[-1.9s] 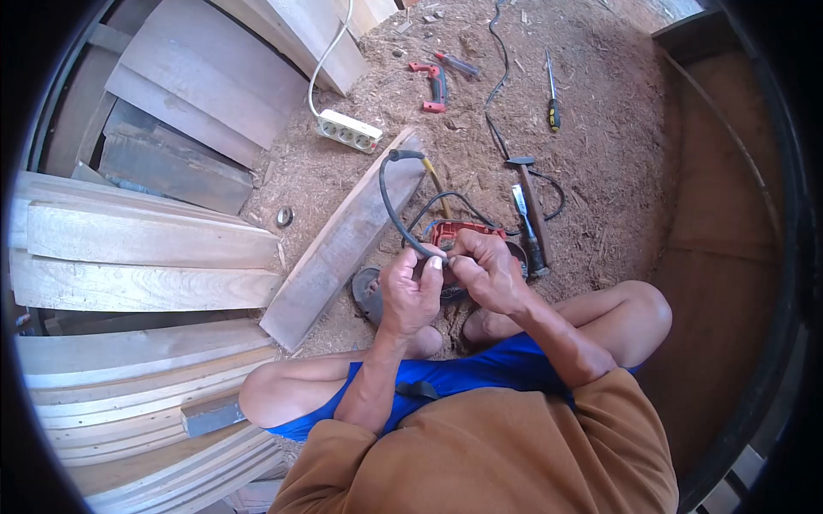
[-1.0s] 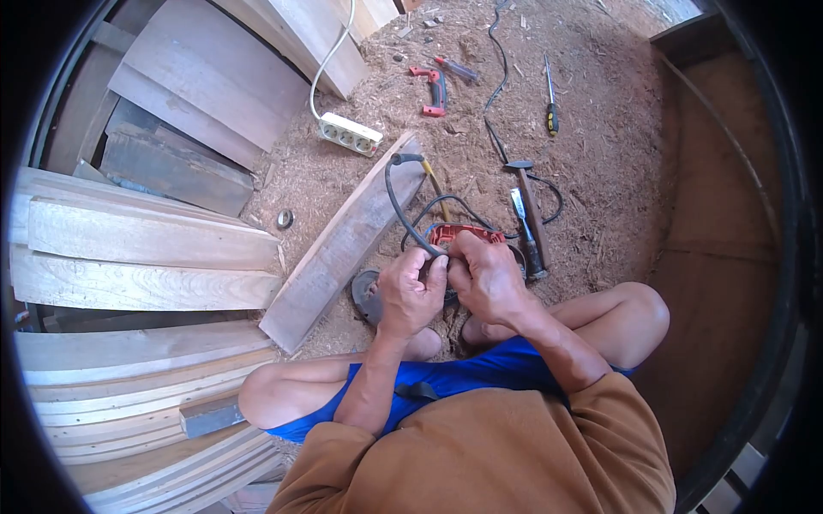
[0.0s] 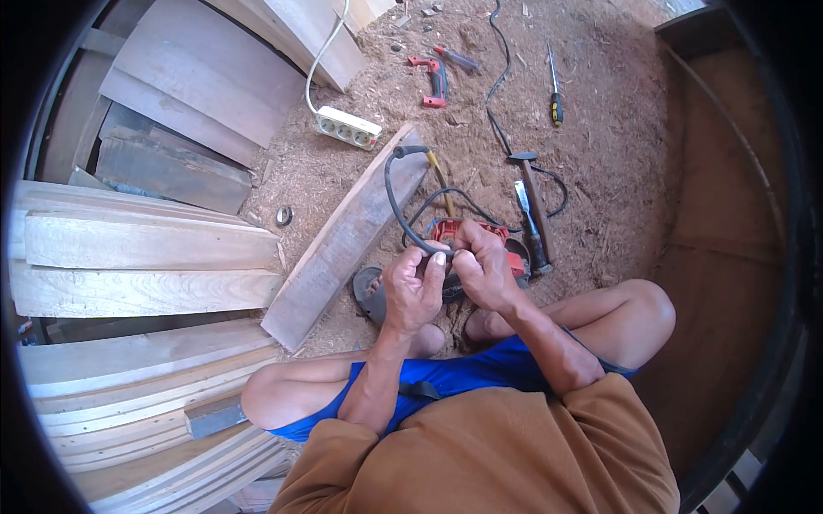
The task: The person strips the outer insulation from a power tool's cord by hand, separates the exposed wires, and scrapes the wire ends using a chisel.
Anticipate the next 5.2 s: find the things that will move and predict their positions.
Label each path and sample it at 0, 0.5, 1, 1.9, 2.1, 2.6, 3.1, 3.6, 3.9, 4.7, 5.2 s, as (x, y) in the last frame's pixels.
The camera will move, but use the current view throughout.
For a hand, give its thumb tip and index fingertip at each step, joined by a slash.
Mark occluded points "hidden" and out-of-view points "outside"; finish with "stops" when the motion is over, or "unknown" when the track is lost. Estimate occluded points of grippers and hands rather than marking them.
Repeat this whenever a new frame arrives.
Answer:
black power cord with yellow tape: (391, 200) (390, 197) (401, 198) (391, 199) (403, 197) (390, 225) (387, 223) (380, 222) (386, 224) (402, 232) (380, 239)
left hand: (441, 255)/(442, 250) (426, 247)/(433, 251) (441, 255)/(439, 256) (415, 240)/(415, 238) (437, 250)/(437, 236) (458, 272)/(458, 268) (464, 274)/(465, 264) (467, 270)/(465, 267) (466, 278)/(469, 272) (444, 258)/(453, 271) (447, 269)/(446, 259)
right hand: (462, 256)/(464, 257) (448, 257)/(450, 260) (459, 261)/(463, 256) (461, 257)/(457, 253) (472, 265)/(465, 258) (481, 279)/(475, 255) (480, 268)/(485, 258) (483, 273)/(486, 259) (489, 264)/(489, 258) (479, 273)/(465, 248) (476, 270)/(473, 258)

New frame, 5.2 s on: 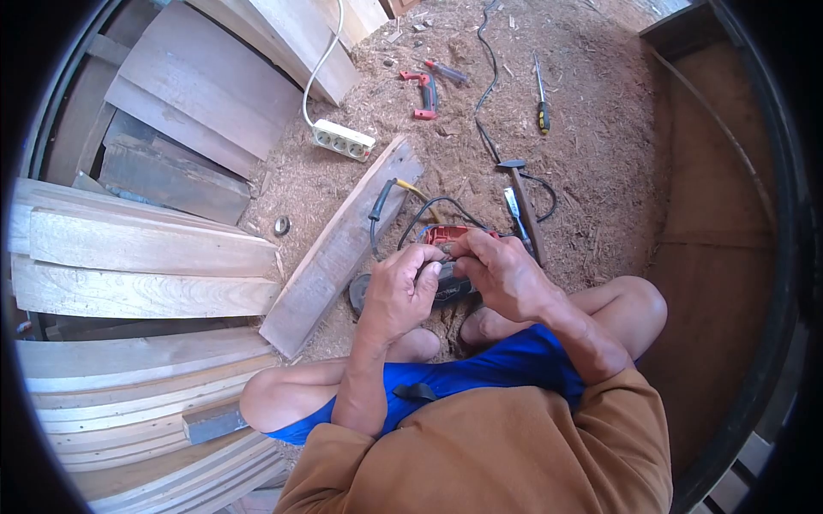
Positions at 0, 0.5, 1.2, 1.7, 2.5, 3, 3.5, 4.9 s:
left hand: (436, 265)/(435, 256) (432, 266)/(439, 261) (444, 270)/(452, 264) (452, 274)/(449, 280) (444, 275)/(449, 285) (449, 273)/(456, 281) (442, 263)/(453, 269) (434, 265)/(444, 267)
right hand: (464, 266)/(461, 254) (459, 266)/(454, 255) (473, 254)/(475, 249) (473, 281)/(456, 259) (467, 268)/(463, 251) (468, 284)/(466, 271) (470, 270)/(467, 254) (462, 268)/(457, 257)

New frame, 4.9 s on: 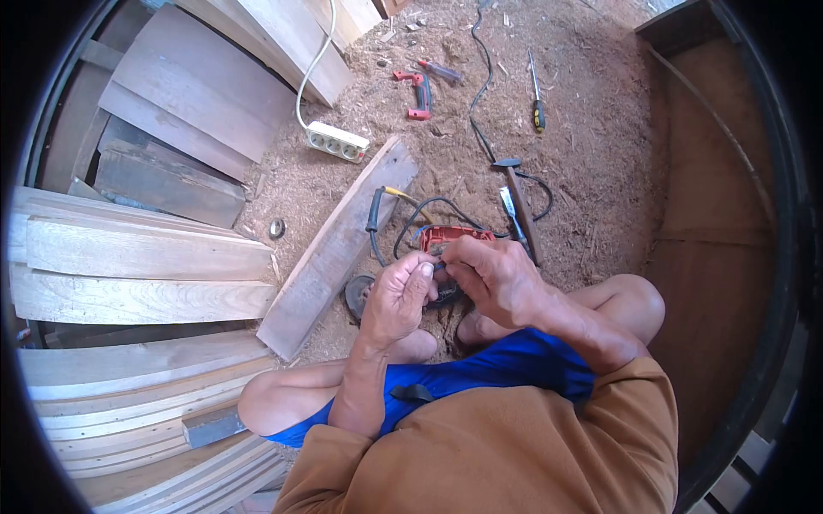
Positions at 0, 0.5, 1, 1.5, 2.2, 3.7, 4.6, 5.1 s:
black power cord with yellow tape: (374, 244) (362, 246) (369, 245) (367, 243) (353, 245) (363, 220) (373, 217) (373, 216)
right hand: (456, 271)/(451, 260) (455, 289)/(455, 269) (451, 273)/(457, 258) (454, 272)/(458, 259) (459, 274)/(460, 266) (445, 286)/(453, 279) (458, 281)/(452, 270) (452, 281)/(453, 274)

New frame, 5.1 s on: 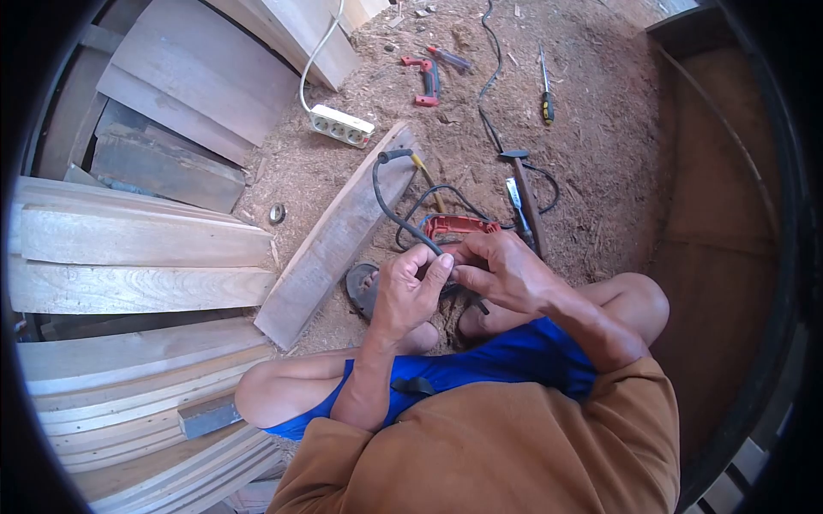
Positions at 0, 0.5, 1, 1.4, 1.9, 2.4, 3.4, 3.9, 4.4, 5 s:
black power cord with yellow tape: (381, 203) (378, 205) (373, 209) (378, 206) (383, 206) (370, 214) (376, 244) (373, 250) (377, 255) (385, 256)
left hand: (449, 256)/(441, 275) (448, 265)/(448, 266) (445, 268)/(450, 273) (449, 254)/(461, 258) (453, 260)/(461, 254) (444, 262)/(455, 261) (441, 250)/(452, 259) (455, 258)/(452, 266) (449, 259)/(453, 279) (436, 259)/(438, 284)
right hand: (461, 274)/(462, 267) (458, 263)/(464, 268) (456, 265)/(455, 261) (454, 255)/(451, 251) (454, 256)/(456, 259) (457, 274)/(461, 264) (462, 262)/(475, 244) (469, 271)/(476, 261) (463, 282)/(467, 270) (462, 277)/(463, 263)

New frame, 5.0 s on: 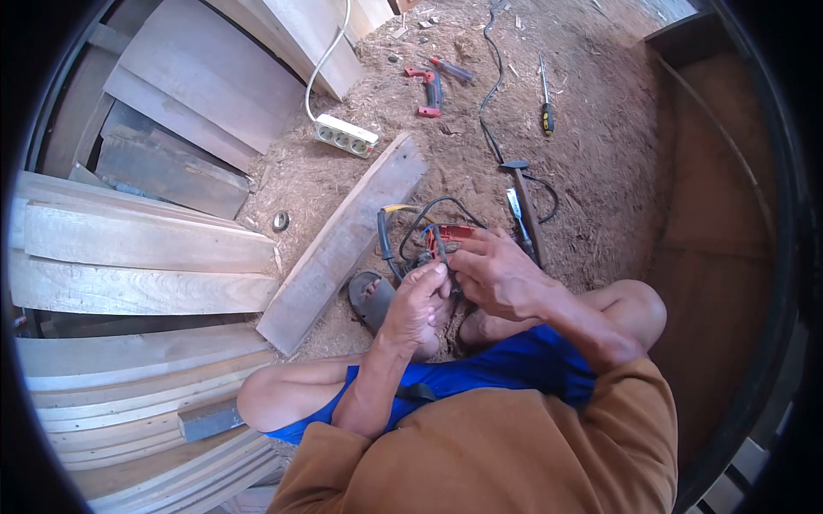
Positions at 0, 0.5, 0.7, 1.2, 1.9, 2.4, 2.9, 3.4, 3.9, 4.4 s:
left hand: (438, 266)/(441, 291) (460, 273)/(470, 270) (457, 276)/(473, 264) (454, 275)/(444, 299) (465, 286)/(470, 303) (458, 278)/(461, 296) (454, 274)/(442, 302) (457, 283)/(454, 306) (464, 281)/(475, 285) (452, 276)/(445, 308)
right hand: (464, 284)/(465, 271) (469, 279)/(477, 274) (470, 283)/(478, 276) (481, 259)/(489, 252) (476, 277)/(476, 265) (470, 284)/(478, 272) (477, 262)/(482, 254) (481, 272)/(479, 257) (473, 285)/(482, 279) (475, 273)/(488, 269)

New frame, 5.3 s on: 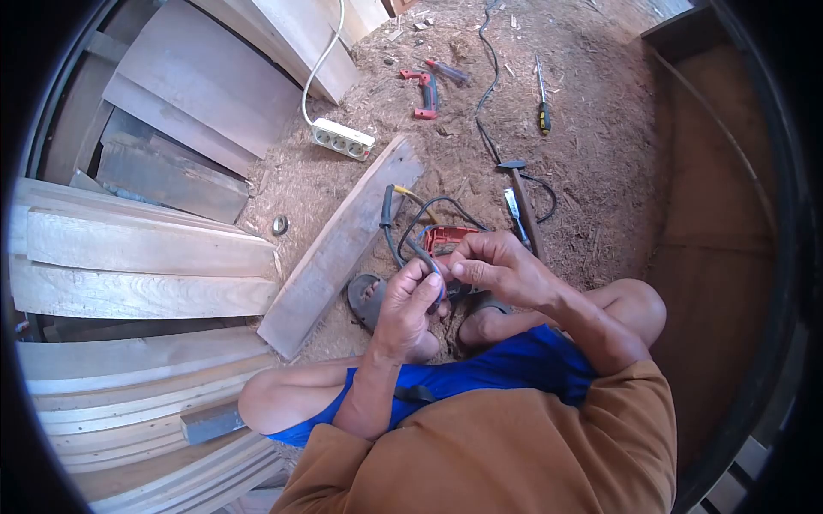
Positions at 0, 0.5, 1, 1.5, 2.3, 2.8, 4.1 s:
black power cord with yellow tape: (391, 242) (391, 240) (396, 238) (410, 241) (417, 241) (461, 244) (464, 231)
left hand: (434, 272)/(444, 274) (432, 275)/(438, 264) (431, 269)/(436, 260) (450, 284)/(453, 278) (443, 277)/(445, 288) (435, 277)/(447, 288) (429, 265)/(442, 277)
right hand: (455, 270)/(457, 276) (453, 271)/(447, 273) (441, 285)/(444, 288) (459, 272)/(445, 273) (453, 288)/(459, 284) (456, 289)/(448, 302) (445, 259)/(438, 277)

